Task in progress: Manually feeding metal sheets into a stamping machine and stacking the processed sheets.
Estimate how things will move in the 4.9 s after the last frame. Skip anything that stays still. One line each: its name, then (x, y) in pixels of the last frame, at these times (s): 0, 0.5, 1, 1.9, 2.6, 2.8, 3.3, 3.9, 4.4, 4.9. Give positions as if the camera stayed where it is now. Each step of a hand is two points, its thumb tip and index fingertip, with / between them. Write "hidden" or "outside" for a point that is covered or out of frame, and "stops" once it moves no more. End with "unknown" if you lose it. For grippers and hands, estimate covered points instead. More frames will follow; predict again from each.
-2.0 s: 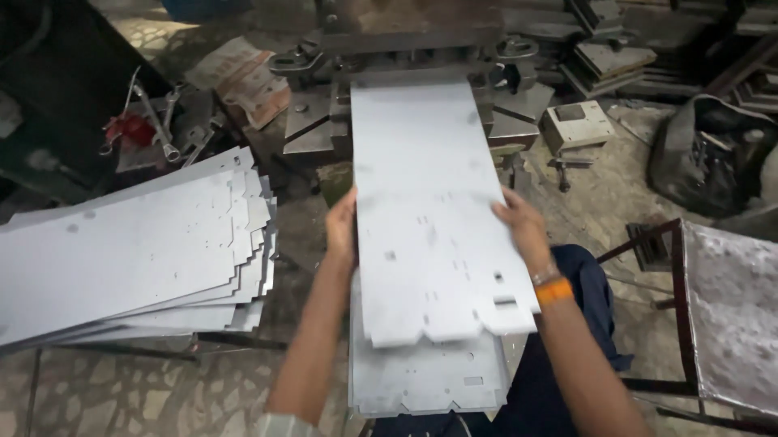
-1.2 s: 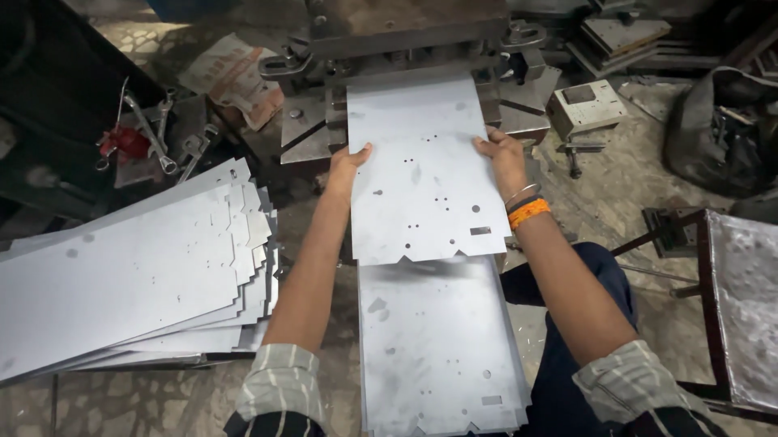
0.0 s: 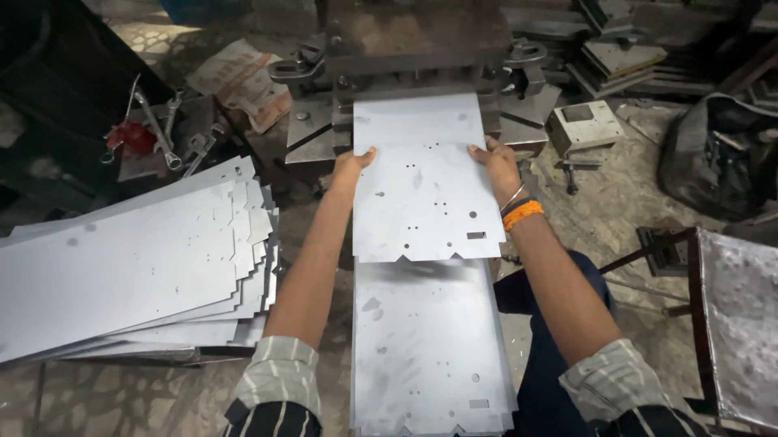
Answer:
perforated grey metal sheet: (422, 151) (422, 163) (434, 301) (390, 311) stops
perforated grey metal sheet: (112, 267) (112, 267) (112, 267) (112, 267) (145, 305) (161, 309) (308, 322) (423, 277) (417, 183) (412, 162)
left hand: (378, 152)/(370, 154) (375, 160)/(369, 154) (385, 287)/(373, 265) (216, 260)/(181, 248) (254, 293)/(229, 276) (175, 398)/(185, 399) (231, 364)/(221, 351) (373, 287)/(369, 265) (365, 186)/(356, 169) (361, 154)/(357, 150)
right hand: (471, 149)/(476, 138) (473, 153)/(483, 133) (483, 263)/(485, 246) (374, 279)/(366, 265) (288, 288)/(298, 280) (294, 287)/(300, 280) (436, 277)/(415, 283) (494, 282)/(494, 262) (470, 190)/(474, 171) (467, 157)/(469, 147)

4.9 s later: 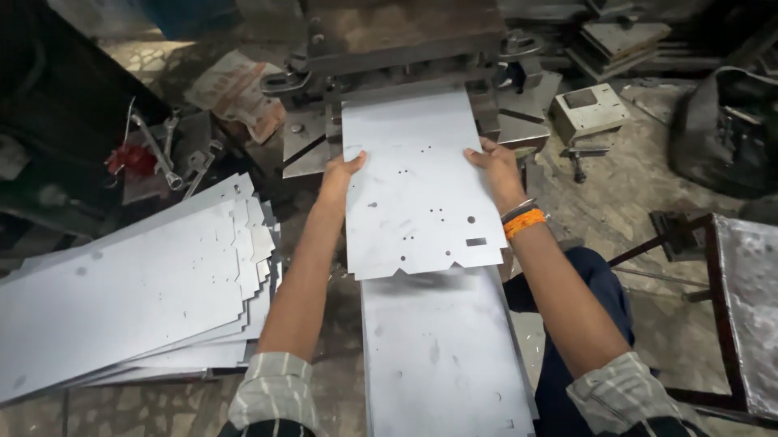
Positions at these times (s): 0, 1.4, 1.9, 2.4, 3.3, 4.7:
perforated grey metal sheet: (416, 160) (418, 156) (424, 181) (438, 302) (423, 298) (386, 300)
left hand: (363, 156)/(359, 152) (374, 157)/(364, 154) (379, 180)/(370, 173) (392, 305)/(379, 283) (390, 292)/(367, 293) (389, 258)/(349, 239)
right hand: (470, 152)/(472, 142) (466, 157)/(471, 145) (480, 181)/(489, 160) (506, 309)/(510, 278) (474, 286)/(489, 276) (431, 254)/(453, 222)

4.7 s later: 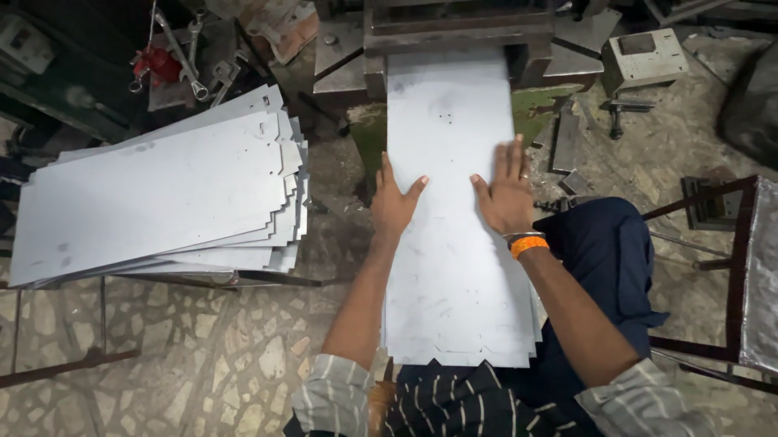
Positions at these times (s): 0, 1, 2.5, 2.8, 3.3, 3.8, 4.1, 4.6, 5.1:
perforated grey metal sheet: (453, 197) (486, 260) stops
perforated grey metal sheet: (156, 194) (127, 209) (321, 202) (389, 201) (508, 184) (483, 111) (480, 89) (483, 94) (476, 97)
left hand: (425, 179)/(383, 154) (214, 134)/(170, 133) (256, 236)/(245, 218) (317, 228)/(308, 202) (445, 191)/(438, 160) (416, 106)/(414, 95) (424, 73)/(414, 67) (432, 73)/(424, 72) (428, 80)/(417, 82)
right hand: (472, 177)/(501, 144) (334, 186)/(345, 173) (473, 173)/(455, 173) (498, 178)/(470, 188) (581, 211)/(579, 197) (546, 107)/(552, 97) (543, 80)/(549, 66) (546, 77)/(550, 62) (533, 85)/(541, 71)

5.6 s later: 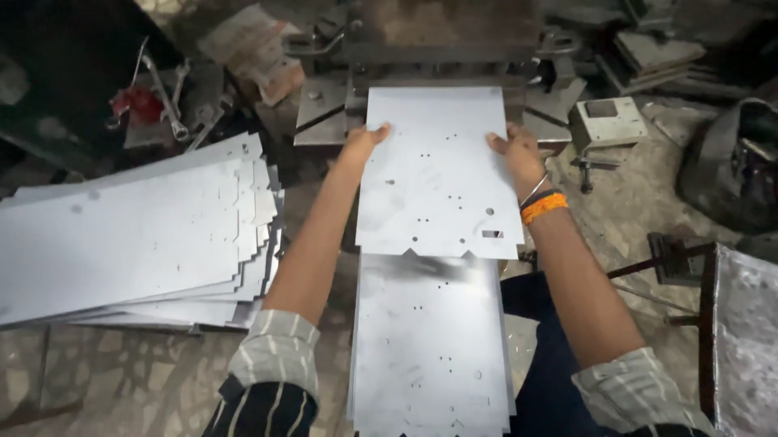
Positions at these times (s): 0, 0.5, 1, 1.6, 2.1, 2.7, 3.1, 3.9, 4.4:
perforated grey metal sheet: (438, 143) (441, 144) (456, 249) (443, 230) (435, 243) stops
perforated grey metal sheet: (115, 239) (115, 239) (115, 239) (115, 239) (115, 239) (69, 254) (126, 262) (342, 273) (456, 227)
left hand: (395, 127)/(382, 131) (396, 131)/(384, 131) (391, 260)/(392, 233) (399, 227)/(361, 211) (360, 224)/(334, 211) (265, 227)/(232, 216) (256, 248)/(220, 239) (291, 303)/(276, 289) (405, 251)/(395, 231)
right hand: (484, 136)/(497, 125) (483, 137)/(493, 128) (513, 246)/(516, 234) (478, 233)/(512, 211) (448, 249)/(466, 205) (302, 244)/(311, 236) (305, 239)/(311, 235) (463, 243)/(435, 245) (507, 233)/(507, 213)

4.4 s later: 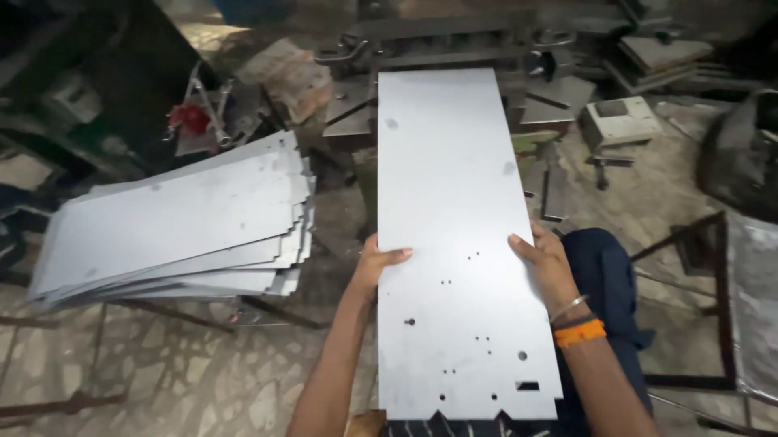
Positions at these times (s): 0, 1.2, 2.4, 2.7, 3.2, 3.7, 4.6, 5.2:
perforated grey metal sheet: (452, 231) (448, 115) (450, 115) (450, 119) (450, 120) (453, 226) (439, 246) (422, 232)
perforated grey metal sheet: (173, 222) (173, 222) (173, 222) (173, 222) (173, 222) (173, 222) (173, 222) (161, 238)
left hand: (411, 257)/(402, 238) (405, 107)/(398, 102) (407, 107)/(400, 111) (404, 111)/(401, 114) (405, 110)/(403, 112) (396, 221)/(395, 211) (405, 238)/(386, 229) (244, 209)/(215, 202)
right hand: (511, 240)/(512, 221) (499, 104)/(500, 95) (498, 109)/(515, 101) (497, 111)/(512, 102) (497, 113)/(503, 104) (522, 222)/(520, 211) (485, 233)/(501, 220) (335, 229)/(337, 210)

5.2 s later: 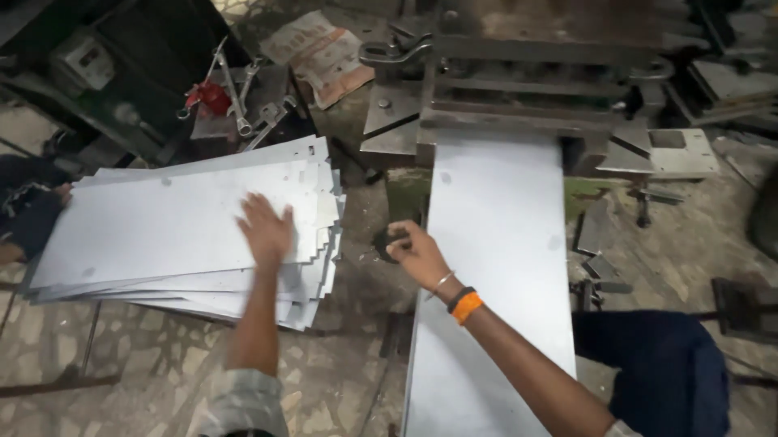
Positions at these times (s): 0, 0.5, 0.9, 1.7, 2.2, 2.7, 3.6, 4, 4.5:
perforated grey metal sheet: (188, 225) (215, 233) (261, 258) (497, 284) (533, 218) (525, 151) (526, 155) (527, 147) (521, 153)
left hand: (287, 210)/(257, 198) (309, 232)/(292, 217) (257, 290)/(262, 283) (438, 303)/(433, 281) (437, 202)/(442, 206) (459, 131)/(452, 125) (465, 138)/(454, 137) (479, 130)/(461, 126) (480, 134)/(460, 133)
right hand: (389, 250)/(392, 228) (352, 249)/(355, 247) (383, 295)/(384, 289) (559, 270)/(563, 246) (583, 237)/(589, 219) (574, 149)/(578, 139) (583, 149)/(595, 141) (577, 144)/(583, 135) (572, 150)/(577, 143)

